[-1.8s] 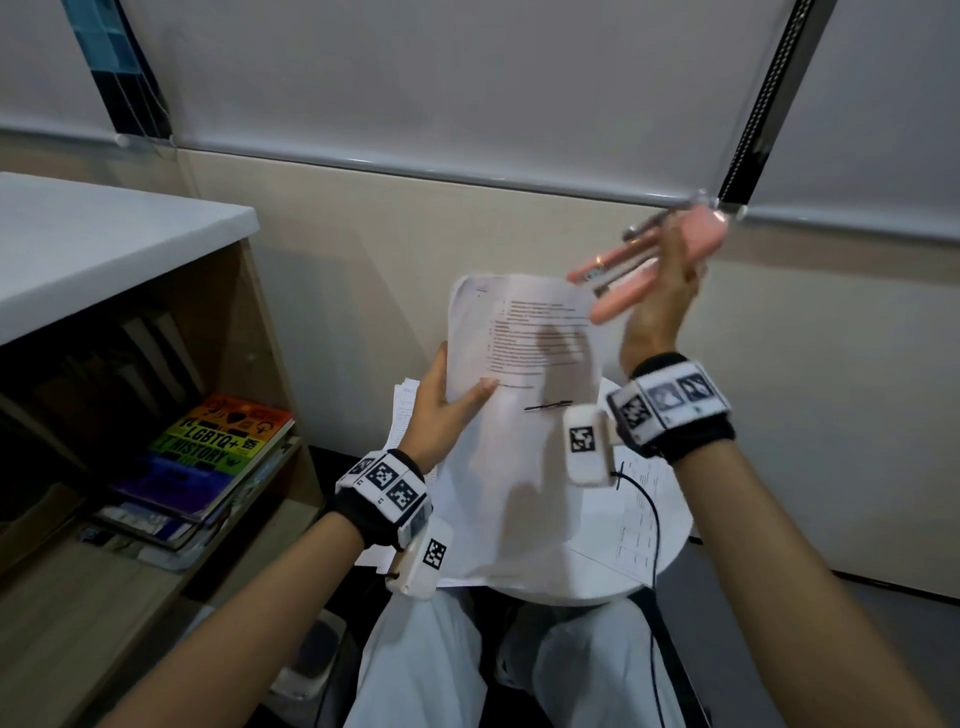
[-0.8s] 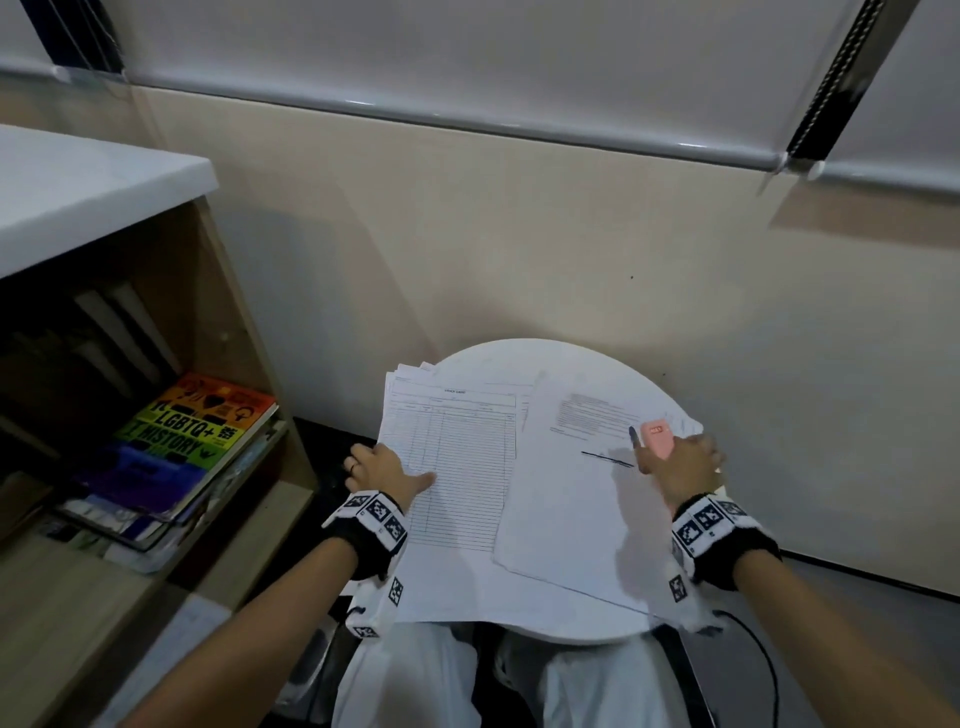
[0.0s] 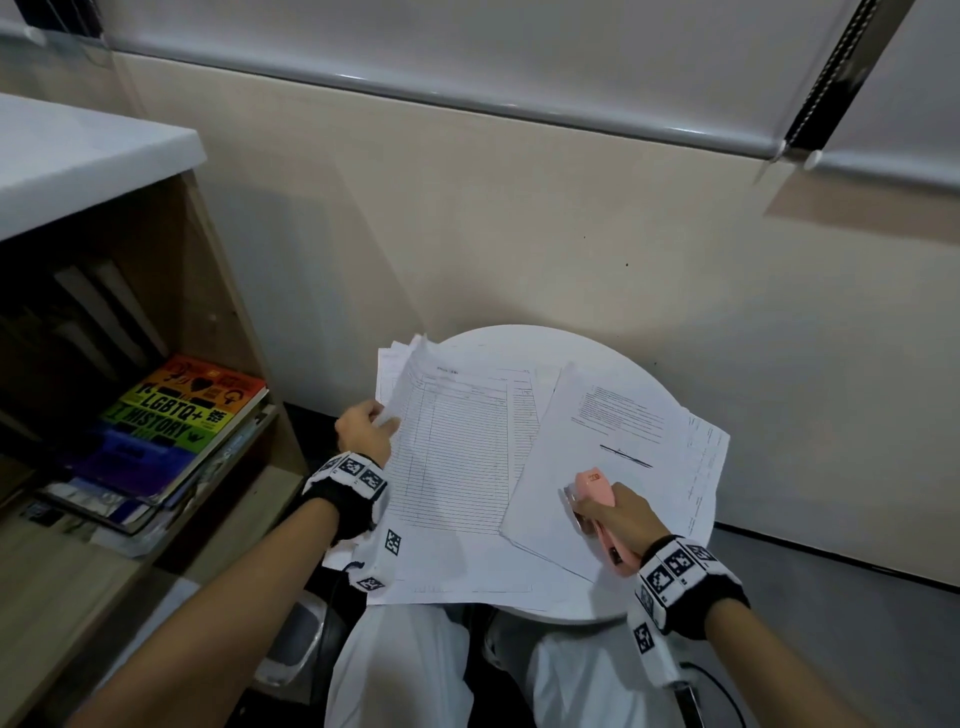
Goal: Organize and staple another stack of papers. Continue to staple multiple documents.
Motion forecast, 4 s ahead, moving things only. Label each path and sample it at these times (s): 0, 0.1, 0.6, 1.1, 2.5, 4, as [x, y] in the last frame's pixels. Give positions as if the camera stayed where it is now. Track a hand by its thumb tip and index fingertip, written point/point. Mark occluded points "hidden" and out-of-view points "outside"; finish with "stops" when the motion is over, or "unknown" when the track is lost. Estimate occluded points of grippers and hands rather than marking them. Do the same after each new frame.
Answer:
pink stapler: [603, 515] [602, 516] [603, 516] [624, 483] [467, 453] [457, 431]
stack of stock card forms: [450, 473] [447, 459] [405, 363] [484, 536] [504, 587] [504, 587]
left hand: [396, 420]/[384, 422] [390, 415]/[374, 413] [333, 345]/[313, 332] [400, 472]/[404, 457] [453, 518]/[442, 455] [450, 518]/[445, 450]
right hand: [575, 504]/[591, 517] [576, 505]/[594, 510] [577, 506]/[594, 509] [611, 466]/[596, 511] [449, 448]/[484, 439] [455, 445]/[468, 417]

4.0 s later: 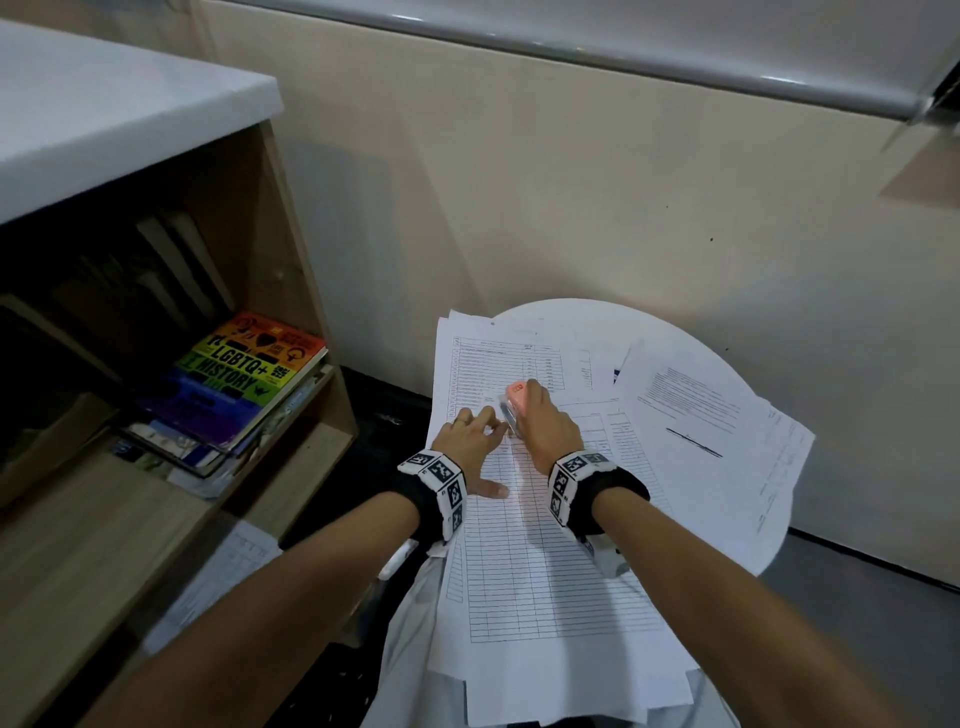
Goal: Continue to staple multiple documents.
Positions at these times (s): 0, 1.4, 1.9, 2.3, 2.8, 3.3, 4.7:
pink stapler: [518, 405] [589, 421] [577, 404] [573, 398] [576, 398] [580, 398] [592, 397]
left hand: [509, 492]/[505, 423] [574, 467]/[552, 407] [574, 470]/[554, 407] [574, 470]/[559, 410] [566, 478]/[558, 412] [558, 477]/[557, 412] [569, 408]/[568, 402]
right hand: [516, 419]/[529, 391] [581, 423]/[596, 416] [581, 421]/[590, 394] [572, 409]/[585, 386] [572, 405]/[586, 390] [568, 404]/[596, 396] [580, 401]/[596, 376]

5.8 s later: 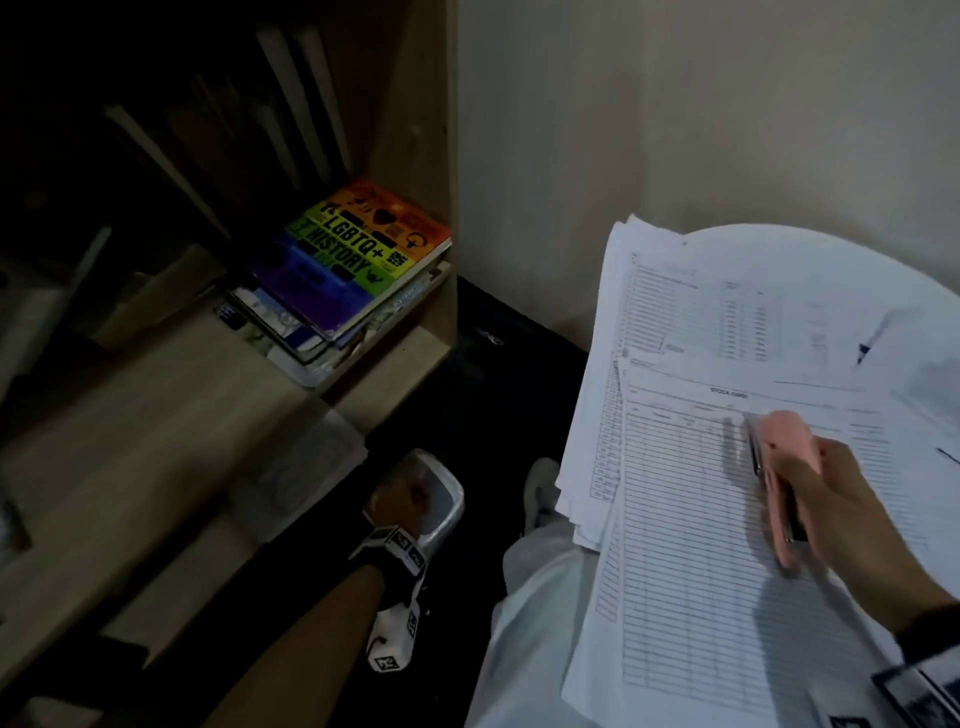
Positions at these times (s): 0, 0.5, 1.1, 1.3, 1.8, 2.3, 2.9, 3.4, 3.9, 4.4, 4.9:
pink stapler: [789, 480] [793, 481] [932, 511] outside [922, 575] outside [939, 556] [941, 567] [915, 580] outside outside
stack of stock card forms: [742, 563] [742, 563] [742, 563] [719, 563] [718, 562] [744, 554] [757, 552] [773, 553] [753, 555] outside outside
grey swing lid of a small trash bin: [418, 495] [412, 491] [447, 578] [478, 657] hidden hidden hidden hidden hidden hidden hidden
left hand: [421, 488]/[414, 484] [425, 511]/[425, 503] [513, 388]/[503, 393] [649, 458]/[624, 431] [668, 486]/[632, 412] [646, 461]/[643, 413] [669, 395]/[666, 419] [697, 441]/[669, 415] [716, 466]/[703, 418] [839, 321]/[815, 233] [959, 261]/outside
right hand: [778, 445]/[768, 474] [780, 448]/[773, 460] [866, 486]/[879, 495] [934, 577]/[952, 590] [880, 590]/[914, 599] [927, 586]/[959, 585] [912, 583]/[954, 570] [910, 582]/[937, 566] [891, 607]/[923, 578] outside outside

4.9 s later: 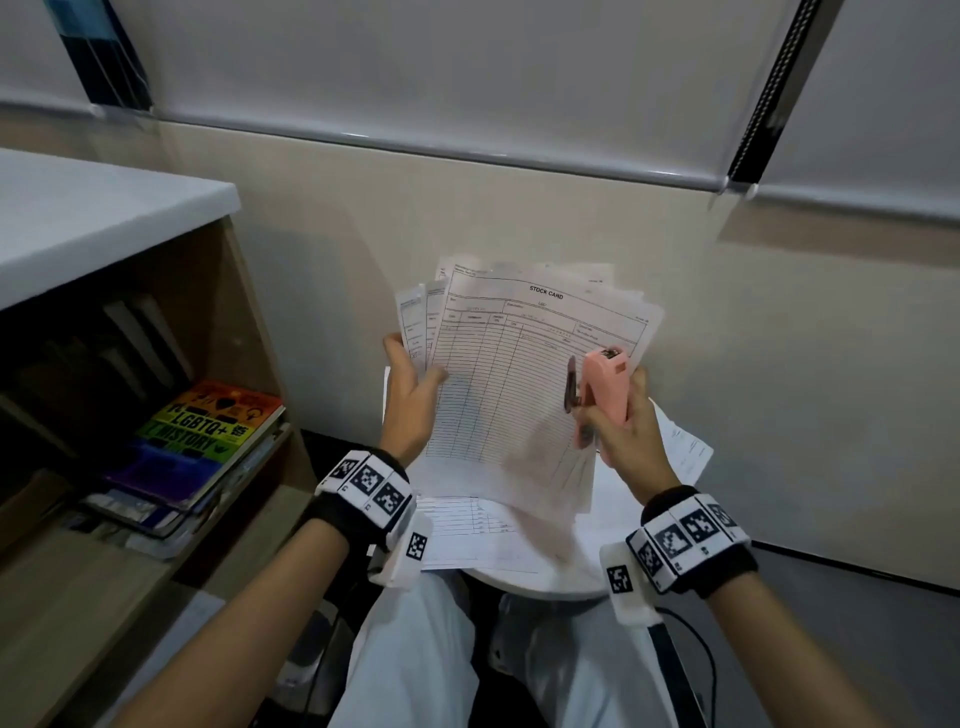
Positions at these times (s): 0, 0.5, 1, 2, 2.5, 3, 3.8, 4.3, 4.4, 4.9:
pink stapler: [603, 393] [630, 386] [622, 374] [624, 362] [619, 366] [608, 371] [676, 285] [532, 216] [523, 216] [579, 232]
stack of stock card forms: [518, 393] [525, 409] [527, 389] [523, 376] [521, 372] [528, 381] [527, 372] [551, 426] [556, 428] [527, 428]
left hand: [439, 364]/[424, 336] [425, 330]/[426, 321] [459, 330]/[452, 319] [462, 291]/[467, 293] [457, 328]/[444, 315] [461, 318]/[462, 321] [455, 312]/[466, 314] [468, 325]/[482, 328] [470, 325]/[483, 332] [484, 361]/[484, 340]
right hand: [581, 411]/[601, 374] [603, 398]/[614, 369] [594, 393]/[608, 356] [592, 374]/[619, 338] [587, 375]/[608, 332] [582, 384]/[600, 343] [628, 280]/[676, 253] [508, 195]/[509, 196] [496, 204]/[497, 211] [552, 200]/[573, 195]

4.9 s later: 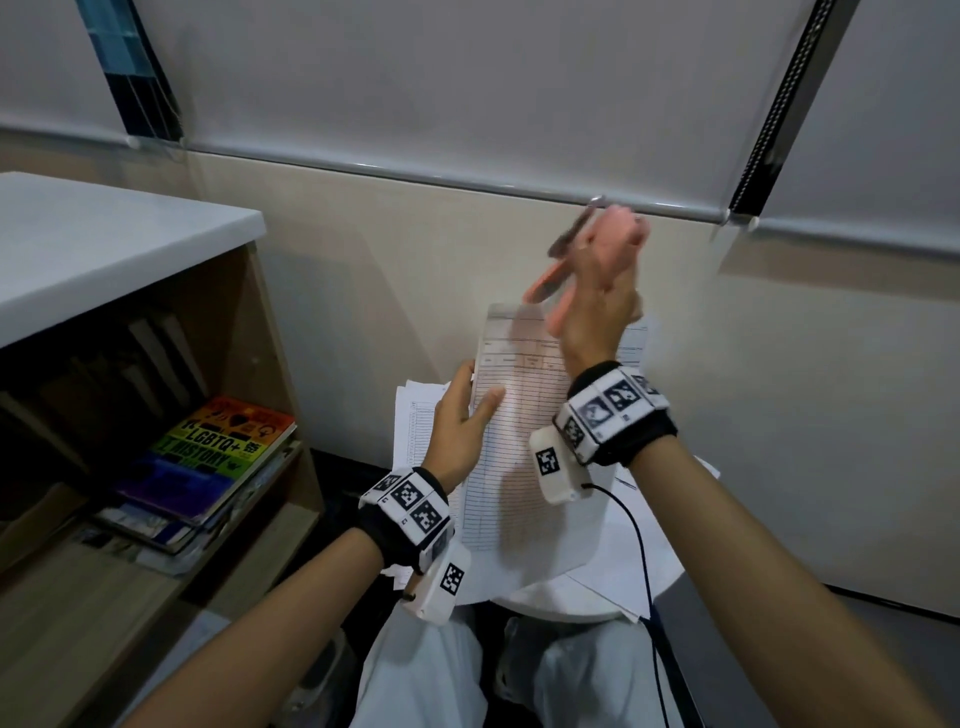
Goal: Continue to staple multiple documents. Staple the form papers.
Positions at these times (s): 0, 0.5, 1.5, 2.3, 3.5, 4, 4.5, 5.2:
pink stapler: [593, 263] [636, 452] [658, 463] [586, 520] [517, 495] [487, 490] [524, 492] [515, 482]
stack of stock card forms: [543, 447] [529, 450] [595, 479] stops
stack of printed data tables: [420, 431] [420, 431] [420, 431] [438, 412] [522, 598] stops
left hand: [500, 382]/[499, 362] [498, 378]/[493, 357] [436, 470]/[389, 466] [385, 403]/[385, 399] [469, 507]/[458, 478] [475, 534]/[459, 480] [472, 538]/[476, 479] [469, 544]/[489, 478]
right hand: [568, 234]/[587, 228] [622, 432]/[614, 441] [630, 451]/[654, 475] [573, 508]/[577, 519] [507, 488]/[520, 490] [474, 489]/[498, 482] [511, 487]/[539, 489] [503, 481]/[529, 478]

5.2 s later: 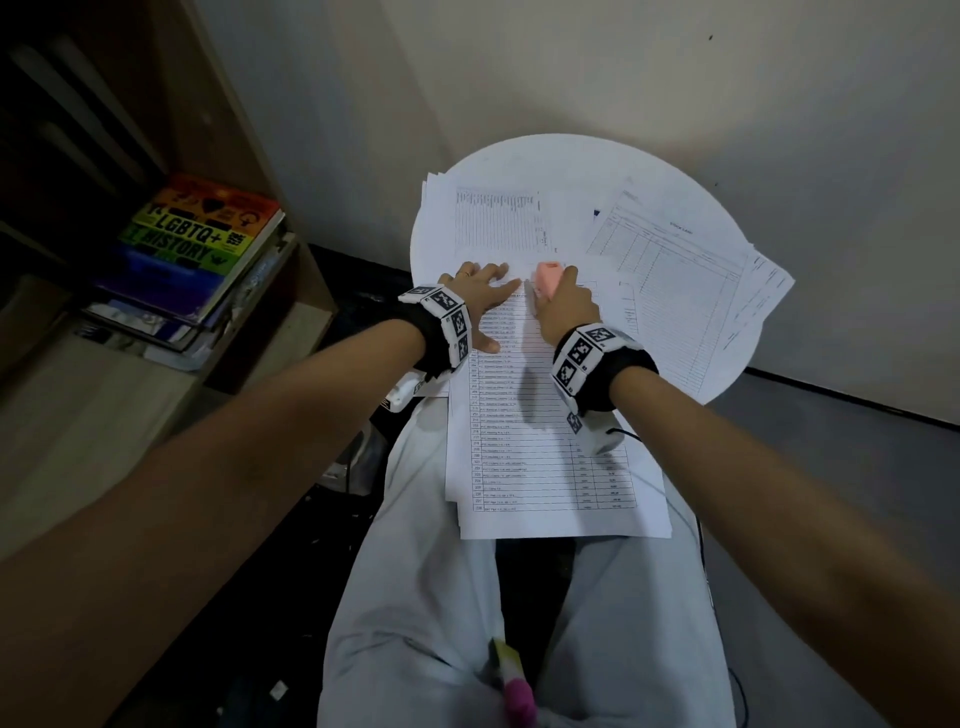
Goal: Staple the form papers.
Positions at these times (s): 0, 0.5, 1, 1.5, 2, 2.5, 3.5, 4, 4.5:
pink stapler: [547, 285] [541, 278] [537, 270] [581, 273] [596, 291] [595, 277] [591, 272] [592, 263] [585, 269]
left hand: [492, 351]/[516, 280] [491, 353]/[513, 281] [490, 353]/[515, 281] [502, 349]/[524, 278] [564, 349]/[562, 283] [561, 350]/[567, 284] [559, 350]/[566, 283] [562, 297]/[560, 278] [562, 270]/[552, 264]
right hand: [534, 284]/[565, 281] [534, 287]/[561, 272] [538, 287]/[558, 263] [572, 277]/[596, 274] [588, 300]/[614, 292] [586, 278]/[615, 274] [587, 283]/[608, 271] [581, 274]/[602, 262] [578, 287]/[600, 253]

